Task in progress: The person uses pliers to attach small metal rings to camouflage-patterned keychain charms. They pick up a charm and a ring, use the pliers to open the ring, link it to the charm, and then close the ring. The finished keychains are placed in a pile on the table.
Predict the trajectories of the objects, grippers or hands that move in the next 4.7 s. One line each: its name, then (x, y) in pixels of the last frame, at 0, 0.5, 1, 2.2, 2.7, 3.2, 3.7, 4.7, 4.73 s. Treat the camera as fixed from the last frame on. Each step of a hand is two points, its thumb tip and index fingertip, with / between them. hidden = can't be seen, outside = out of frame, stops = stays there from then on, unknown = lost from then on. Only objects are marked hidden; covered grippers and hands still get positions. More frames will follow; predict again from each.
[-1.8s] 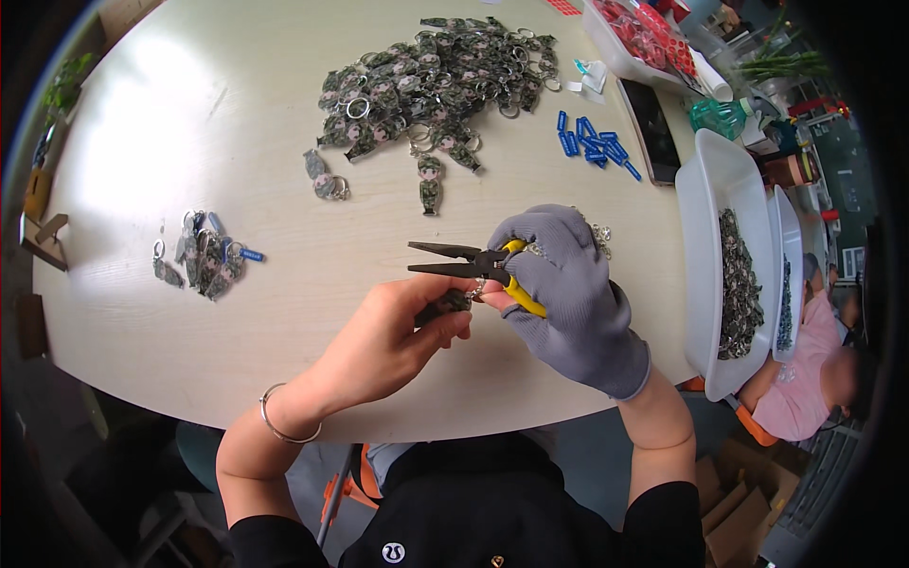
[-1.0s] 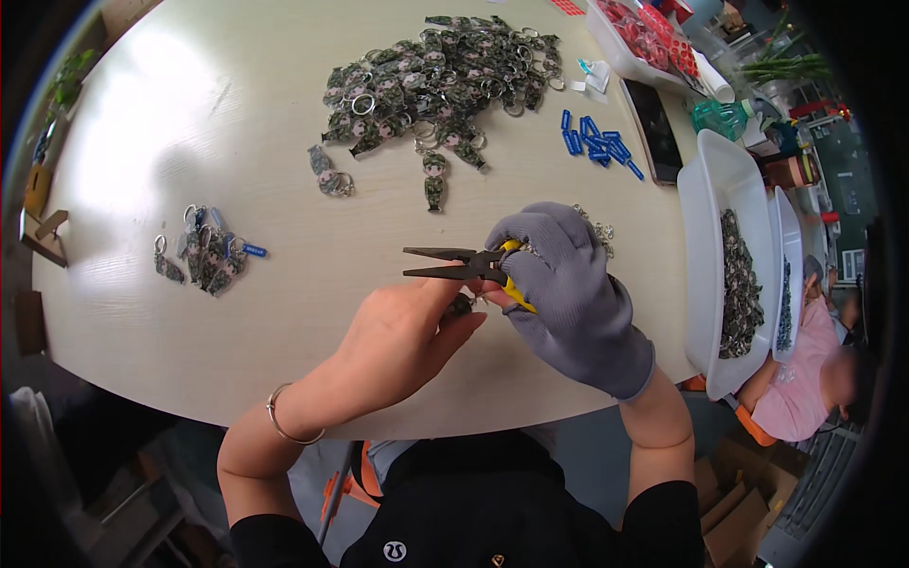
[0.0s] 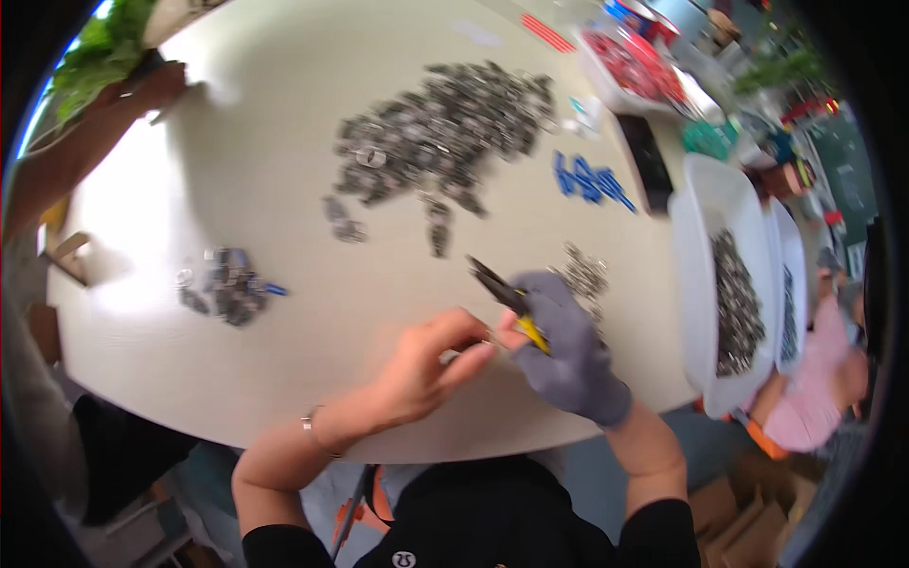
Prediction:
yellow-handled pliers: (514, 301) (523, 300) (574, 199) (502, 293) (494, 300) (495, 305) (494, 310) (514, 299) (515, 299)
left hand: (490, 358)/(492, 346) (496, 343)/(504, 339) (481, 334)/(485, 336) (472, 338)/(477, 326) (472, 344)/(478, 329) (474, 348)/(479, 335) (477, 355)/(480, 342) (478, 346)/(480, 335) (478, 346)/(481, 335)
right hand: (511, 336)/(515, 319) (511, 333)/(516, 326) (564, 227)/(569, 222) (509, 333)/(520, 319) (510, 334)/(519, 321) (513, 339)/(522, 325) stops

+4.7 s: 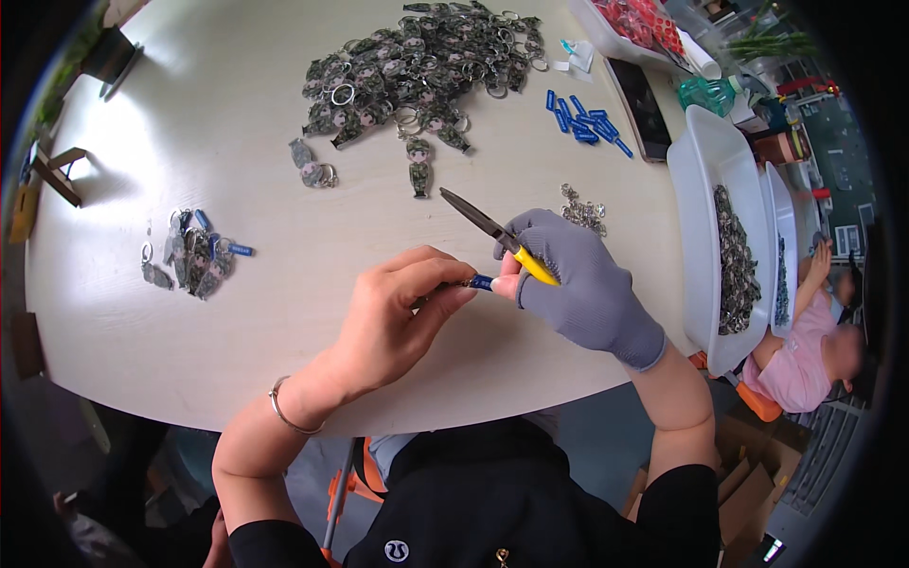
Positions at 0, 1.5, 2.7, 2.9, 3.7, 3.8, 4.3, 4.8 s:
yellow-handled pliers: (507, 240) (547, 301) (537, 328) (539, 332) (538, 333) (537, 334) (533, 321) (553, 284)
left hand: (467, 297)/(469, 284) (462, 298)/(469, 278) (446, 302)/(456, 288) (446, 304)/(459, 290) (440, 303)/(460, 289) (438, 301)/(459, 287) (443, 295)/(455, 281) (233, 202)/(229, 194)
right hand: (505, 284)/(519, 273) (556, 322)/(581, 301) (527, 354)/(559, 344) (533, 353)/(566, 347) (541, 356)/(568, 351) (545, 356)/(569, 350) (543, 342)/(566, 341) (543, 314)/(574, 306)

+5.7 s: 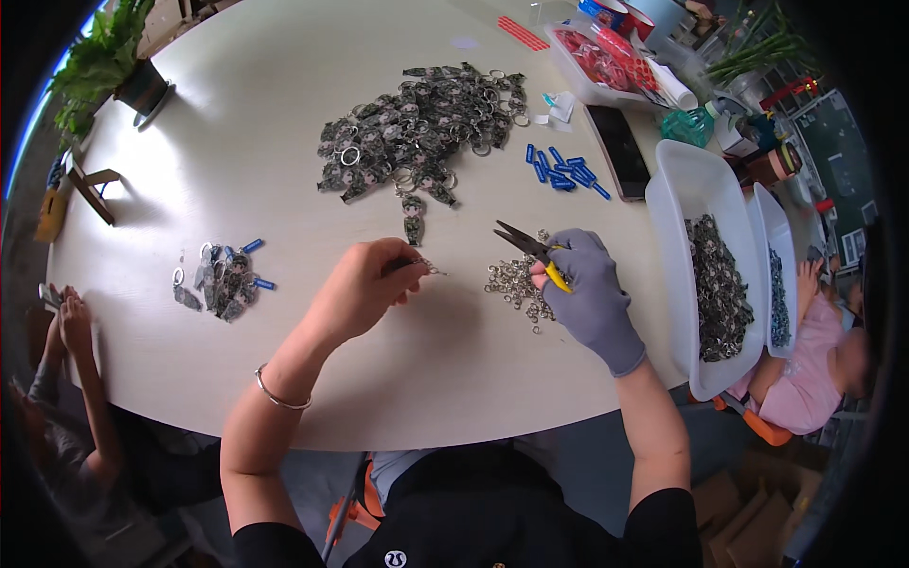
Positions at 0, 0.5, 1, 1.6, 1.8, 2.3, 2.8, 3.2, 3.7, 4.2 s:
yellow-handled pliers: (540, 251) (495, 239) (493, 235) (472, 272) (473, 272) (495, 268) (525, 231) (566, 148) (488, 269) (486, 274)
camouflage keychain charm: (402, 266) (432, 297) (433, 301) (436, 314) (439, 315) (437, 309) (437, 318) (432, 314) hidden hidden
left hand: (423, 267)/(416, 274) (461, 309)/(464, 303) (464, 315)/(468, 306) (465, 327)/(471, 313) (468, 329)/(471, 314) (466, 311)/(463, 305) (465, 319)/(465, 314) (461, 312)/(465, 310) (460, 320)/(463, 304) (463, 325)/(466, 309)
right hand: (541, 278)/(542, 270) (508, 261)/(509, 249) (502, 262)/(506, 251) (483, 305)/(483, 288) (481, 306)/(483, 289) (482, 301)/(486, 291) (513, 250)/(518, 244) (561, 171)/(572, 171) (492, 311)/(502, 295) (494, 311)/(506, 297)

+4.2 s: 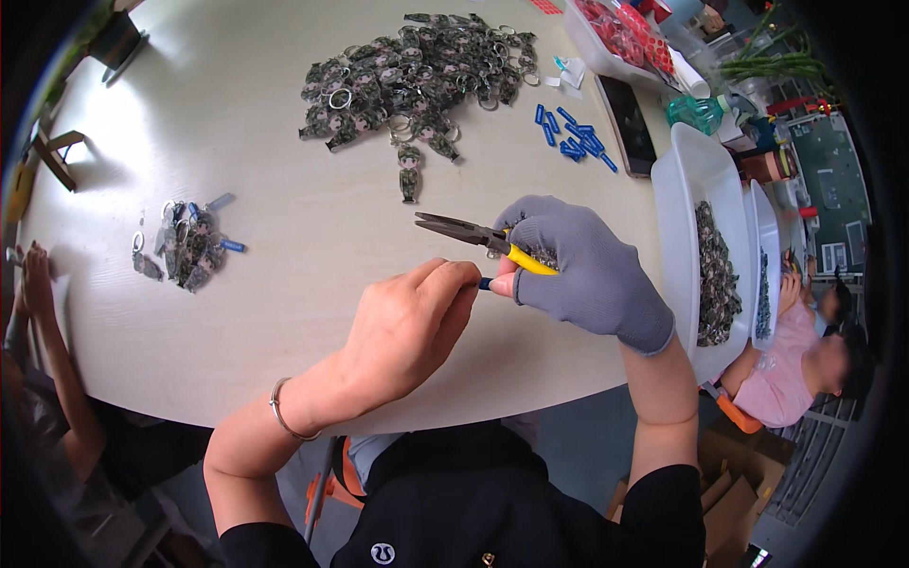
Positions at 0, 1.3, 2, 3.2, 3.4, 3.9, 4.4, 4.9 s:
yellow-handled pliers: (494, 240) (519, 244) (545, 282) (556, 311) (554, 315) (552, 322) (550, 316) (547, 314)
left hand: (466, 296)/(471, 279) (467, 275)/(471, 287) (475, 281)/(473, 287) (466, 304)/(472, 280) (468, 305)/(474, 281) (471, 311)/(477, 288) stops
right hand: (502, 281)/(514, 266) (510, 295)/(539, 271) (561, 302)/(571, 282) (548, 340)/(581, 320) (549, 339)/(579, 321) (553, 343)/(579, 318) (544, 337)/(574, 319) (547, 331)/(573, 316)

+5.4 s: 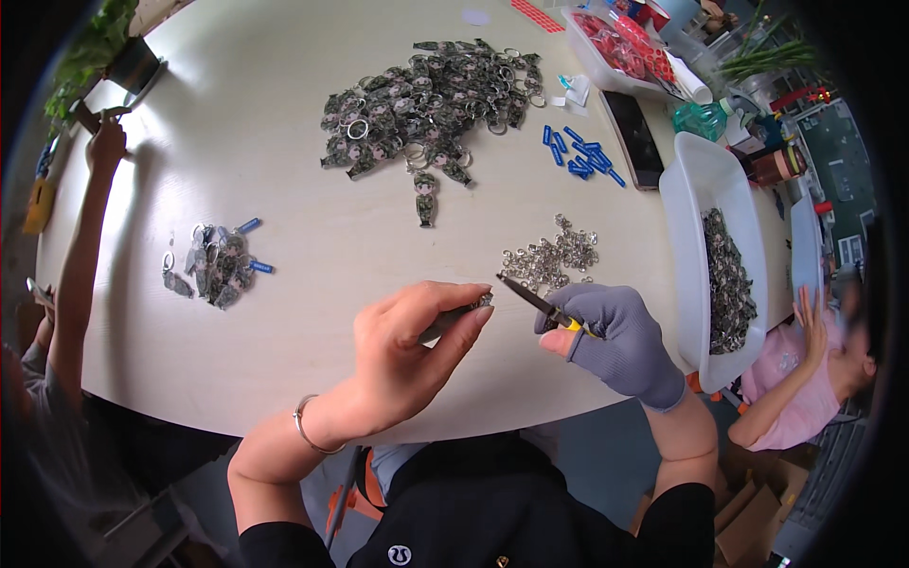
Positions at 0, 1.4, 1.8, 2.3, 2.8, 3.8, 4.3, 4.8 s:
yellow-handled pliers: (554, 312) (600, 225) (573, 175) (602, 214) (583, 209) (527, 254) (543, 248) (551, 252)
camouflage keychain charm: (425, 199) (425, 199) (425, 212) (460, 261) (474, 282) (487, 304) (491, 313) (491, 318)
left hand: (481, 314)/(481, 291) (397, 204)/(360, 198) (420, 225)/(404, 216) (463, 269)/(466, 268) (484, 298)/(493, 288) (500, 320)/(511, 308) (512, 325)/(520, 323) (505, 326)/(521, 335)
right hand: (541, 345)/(570, 341) (582, 244)/(598, 246) (571, 200)/(578, 194) (599, 238)/(603, 235) (574, 239)/(579, 236) (524, 293)/(531, 283) (525, 290)/(531, 285) (526, 290)/(525, 275)

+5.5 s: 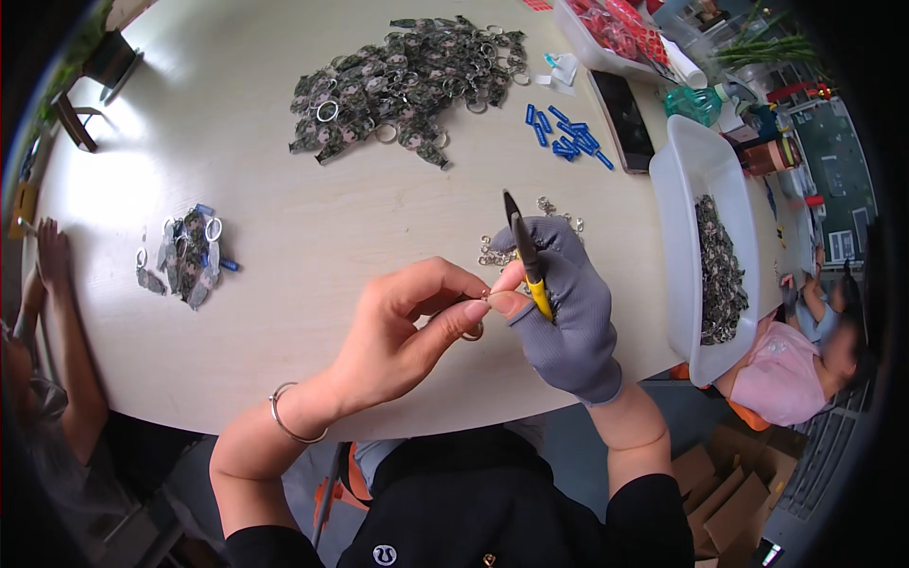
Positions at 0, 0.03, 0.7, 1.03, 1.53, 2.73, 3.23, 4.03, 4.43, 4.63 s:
yellow-handled pliers: (531, 264) (528, 267) (547, 117) (508, 229) (486, 252) (537, 275) (529, 283) (549, 293) (554, 318) (535, 329)
camouflage keychain charm: (438, 318) (434, 320) (419, 295) (415, 292) (426, 290) hidden hidden hidden hidden hidden
small blue tag: hidden hidden hidden (489, 259) (479, 273) (476, 283) (474, 301) (469, 288) (462, 306) (462, 312)
small metal ring connector: (486, 295) (484, 297) (466, 274) (461, 271) (462, 272) (459, 274) (459, 286) hidden hidden hidden
left hand: (481, 317)/(484, 300) (479, 315)/(482, 304) (457, 282)/(461, 283) (455, 280)/(456, 279) (456, 285)/(456, 277) (459, 282)/(455, 276) (461, 295)/(460, 288) (462, 294)/(471, 263) (443, 304)/(463, 273) (439, 304)/(461, 274)
right hand: (494, 298)/(501, 287) (493, 298)/(502, 288) (539, 140)/(556, 135) (508, 268)/(525, 241) (507, 276)/(507, 242) (532, 311)/(559, 276) (561, 298)/(559, 267) (564, 317)/(580, 297) (547, 346)/(574, 325) (531, 356)/(560, 338)

